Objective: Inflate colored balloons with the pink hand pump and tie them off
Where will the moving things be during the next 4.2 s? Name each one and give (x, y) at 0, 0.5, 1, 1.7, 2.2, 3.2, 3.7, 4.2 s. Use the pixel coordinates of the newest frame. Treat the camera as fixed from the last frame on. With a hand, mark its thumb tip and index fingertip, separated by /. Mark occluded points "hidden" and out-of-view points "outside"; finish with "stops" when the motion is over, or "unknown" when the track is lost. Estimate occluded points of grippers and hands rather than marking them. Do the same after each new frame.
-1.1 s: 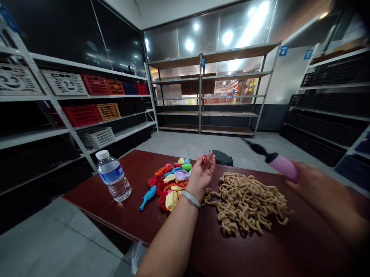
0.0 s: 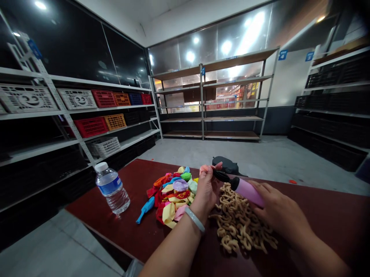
peach balloon: (204, 169) (202, 169) (202, 173) (190, 178) (177, 166) (168, 169) (193, 176) (167, 167)
pink hand pump: (251, 192) (251, 193) (253, 192) (245, 199) (248, 199) (255, 198) (256, 202) (261, 204)
left hand: (211, 167)/(212, 170) (211, 166)/(212, 169) (211, 167)/(217, 174) (198, 163)/(203, 177) (193, 162)/(199, 175) (183, 161)/(193, 175) (213, 171)/(225, 184) (183, 160)/(193, 173)
right hand: (254, 200)/(248, 182) (253, 198)/(248, 180) (253, 197)/(248, 179) (243, 204)/(240, 185) (249, 203)/(245, 187) (255, 203)/(250, 185) (245, 204)/(244, 186) (248, 204)/(246, 183)

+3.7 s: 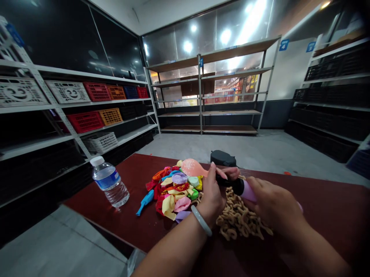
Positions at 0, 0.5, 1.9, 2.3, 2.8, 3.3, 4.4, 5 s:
peach balloon: (192, 168) (165, 160) (189, 165) (166, 157) (183, 163) (168, 160) (166, 158) (181, 164)
left hand: (212, 163)/(224, 176) (182, 153)/(191, 166) (210, 163)/(216, 177) (189, 153)/(193, 167) (205, 162)/(211, 175) (193, 155)/(200, 170) (190, 155)/(198, 169) (207, 162)/(215, 177)

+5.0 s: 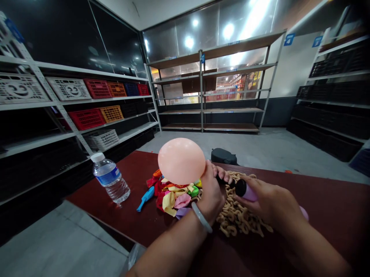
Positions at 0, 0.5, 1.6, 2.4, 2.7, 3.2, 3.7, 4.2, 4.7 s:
peach balloon: (182, 161) (160, 153) (154, 153) (180, 152) (154, 155) (186, 160) (155, 156) (188, 161) (155, 152)
pink hand pump: (254, 193) (261, 190) (262, 190) (265, 188) (266, 187) (259, 199) (268, 197) (262, 203) (267, 194)
left hand: (208, 159)/(216, 174) (190, 150)/(196, 164) (184, 149)/(192, 164) (206, 157)/(213, 171) (186, 149)/(193, 163) (218, 162)/(226, 179) (186, 150)/(192, 163) (219, 164)/(227, 179) (187, 150)/(193, 163)
right hand: (239, 194)/(243, 175) (248, 192)/(247, 175) (249, 194)/(246, 174) unknown

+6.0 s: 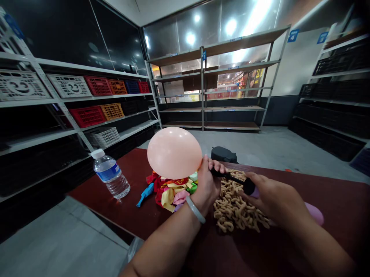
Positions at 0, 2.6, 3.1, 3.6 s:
peach balloon: (175, 153) (288, 143) (222, 129) (207, 132)
pink hand pump: (266, 194) (325, 220) stops
left hand: (206, 154)/(211, 168) (259, 191)/(257, 200) (208, 152)/(207, 161) (206, 151)/(209, 161)
right hand: (242, 190)/(245, 173) (254, 175)/(254, 167) (238, 163)/(239, 162) (236, 161)/(239, 164)

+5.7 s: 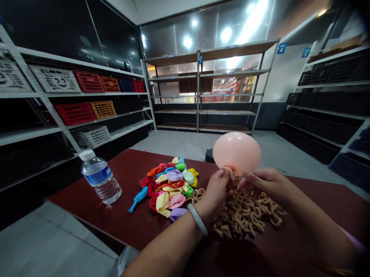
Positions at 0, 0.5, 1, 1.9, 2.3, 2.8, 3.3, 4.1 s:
peach balloon: (236, 153) (248, 136) (233, 149) (227, 151) (228, 149) (233, 149) (231, 147) (231, 144)
left hand: (231, 168)/(231, 180) (238, 173)/(235, 181) (224, 165)/(226, 174) (233, 172)/(234, 181) (235, 172)/(236, 180) (231, 171)/(231, 180) (235, 173)/(235, 181) (235, 174)/(236, 181)

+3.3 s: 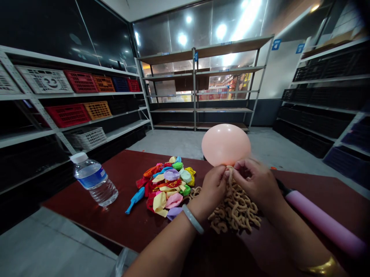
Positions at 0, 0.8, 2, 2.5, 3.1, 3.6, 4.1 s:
peach balloon: (226, 145) (225, 142) (222, 144) (218, 146) (214, 143) (197, 155) hidden
left hand: (230, 171)/(231, 179) (230, 172)/(231, 179) (231, 173)/(230, 181) (227, 171)/(229, 179) (222, 170)/(223, 167) (224, 172)/(229, 169) (222, 171)/(227, 173)
right hand: (234, 169)/(236, 172) (233, 172)/(233, 170) (237, 166)/(240, 166) (232, 164)/(230, 167) (221, 152)/(224, 160) (208, 150)/(209, 150) unknown

